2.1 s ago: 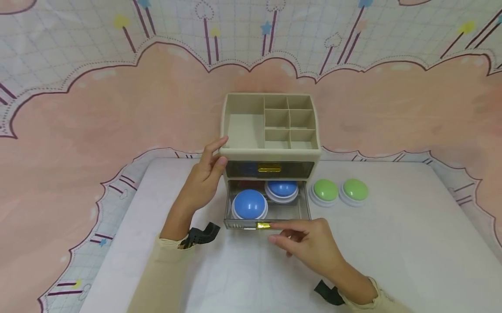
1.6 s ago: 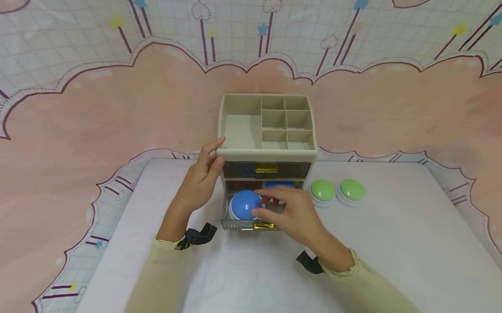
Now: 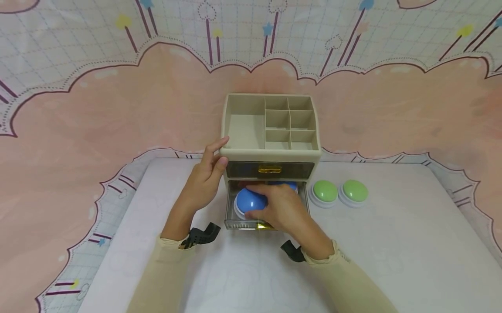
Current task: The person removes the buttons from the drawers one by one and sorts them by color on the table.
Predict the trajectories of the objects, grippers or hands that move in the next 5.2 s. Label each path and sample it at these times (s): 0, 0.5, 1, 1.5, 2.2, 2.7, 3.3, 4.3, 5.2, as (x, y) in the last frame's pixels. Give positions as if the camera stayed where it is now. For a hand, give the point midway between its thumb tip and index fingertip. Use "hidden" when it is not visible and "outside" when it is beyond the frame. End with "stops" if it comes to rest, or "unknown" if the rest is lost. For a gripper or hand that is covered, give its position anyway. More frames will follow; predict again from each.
blue round button: (251, 203) (254, 200) (272, 201) (322, 201) (339, 215) (336, 224) (333, 221) (337, 218) (337, 218)
right hand: (240, 202) (246, 197) (264, 199) (316, 201) (334, 214) (329, 222) (326, 219) (320, 209) (278, 198)

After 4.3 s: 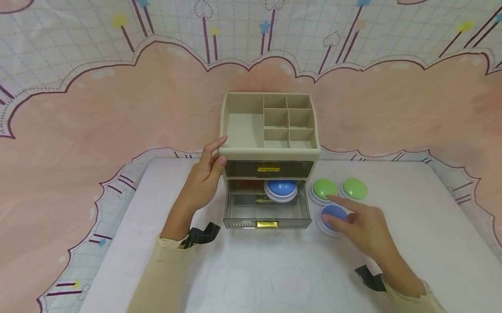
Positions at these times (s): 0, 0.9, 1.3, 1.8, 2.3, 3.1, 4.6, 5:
blue round button: (280, 190) (279, 189) (278, 189) (277, 193) (276, 201) (277, 202) (299, 200) (334, 198)
right hand: (319, 208) (277, 197) (271, 195) (268, 196) (270, 201) (268, 202) (297, 194) (332, 194)

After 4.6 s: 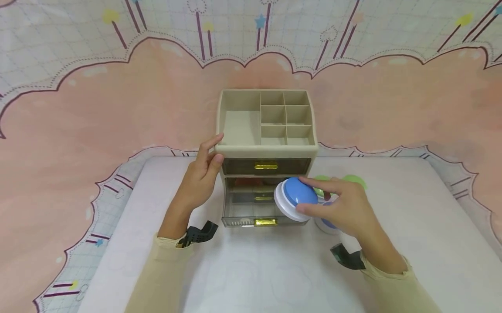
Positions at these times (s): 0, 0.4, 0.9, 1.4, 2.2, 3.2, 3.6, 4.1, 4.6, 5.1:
blue round button: (296, 198) (331, 195) (365, 197) (368, 206) (365, 215) stops
right hand: (294, 192) (330, 192) (363, 193) (364, 204) (361, 211) (357, 214) (355, 211) (328, 206) (289, 218) (279, 219)

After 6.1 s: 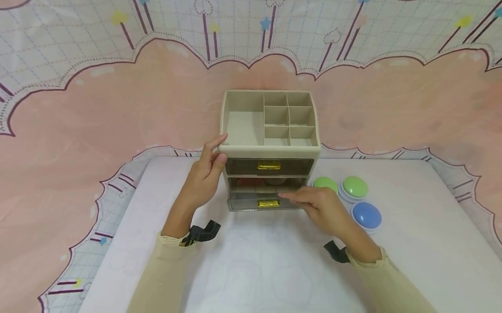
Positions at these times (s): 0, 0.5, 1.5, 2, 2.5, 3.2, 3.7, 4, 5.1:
translucent drawer with gold handle: (268, 197) (267, 191) (267, 190) (267, 190) (267, 184) stops
translucent drawer with gold handle: (266, 197) (266, 197) (266, 197) (266, 197) (266, 197) (266, 197) (265, 197) (265, 197) (266, 212)
right hand: (281, 199) (278, 190) (261, 198) (261, 194) (261, 186) (265, 199) (259, 200) (259, 200) (263, 232)

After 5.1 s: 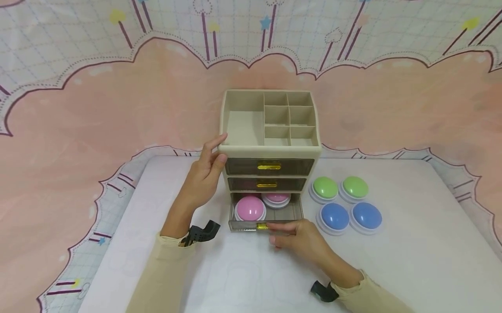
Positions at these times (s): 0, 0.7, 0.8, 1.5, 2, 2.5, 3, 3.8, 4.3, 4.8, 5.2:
pink round button: (250, 210) (251, 219) (251, 219) (251, 219) (250, 219) (250, 218) (251, 217) (264, 212) (313, 221) (340, 236) (345, 247)
right hand: (262, 233) (264, 248) (264, 248) (249, 215) (239, 217) (239, 215) (239, 216) (256, 208) (305, 219) (331, 232) (337, 244)

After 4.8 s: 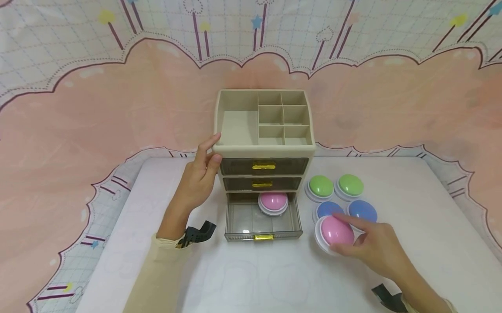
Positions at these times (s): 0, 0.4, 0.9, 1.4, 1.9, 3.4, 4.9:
pink round button: (335, 234) (341, 245) (342, 248) (341, 250) (341, 249) (345, 244) (345, 244)
right hand: (326, 231) (332, 242) (333, 246) (331, 248) (331, 247) (267, 208) (257, 213)

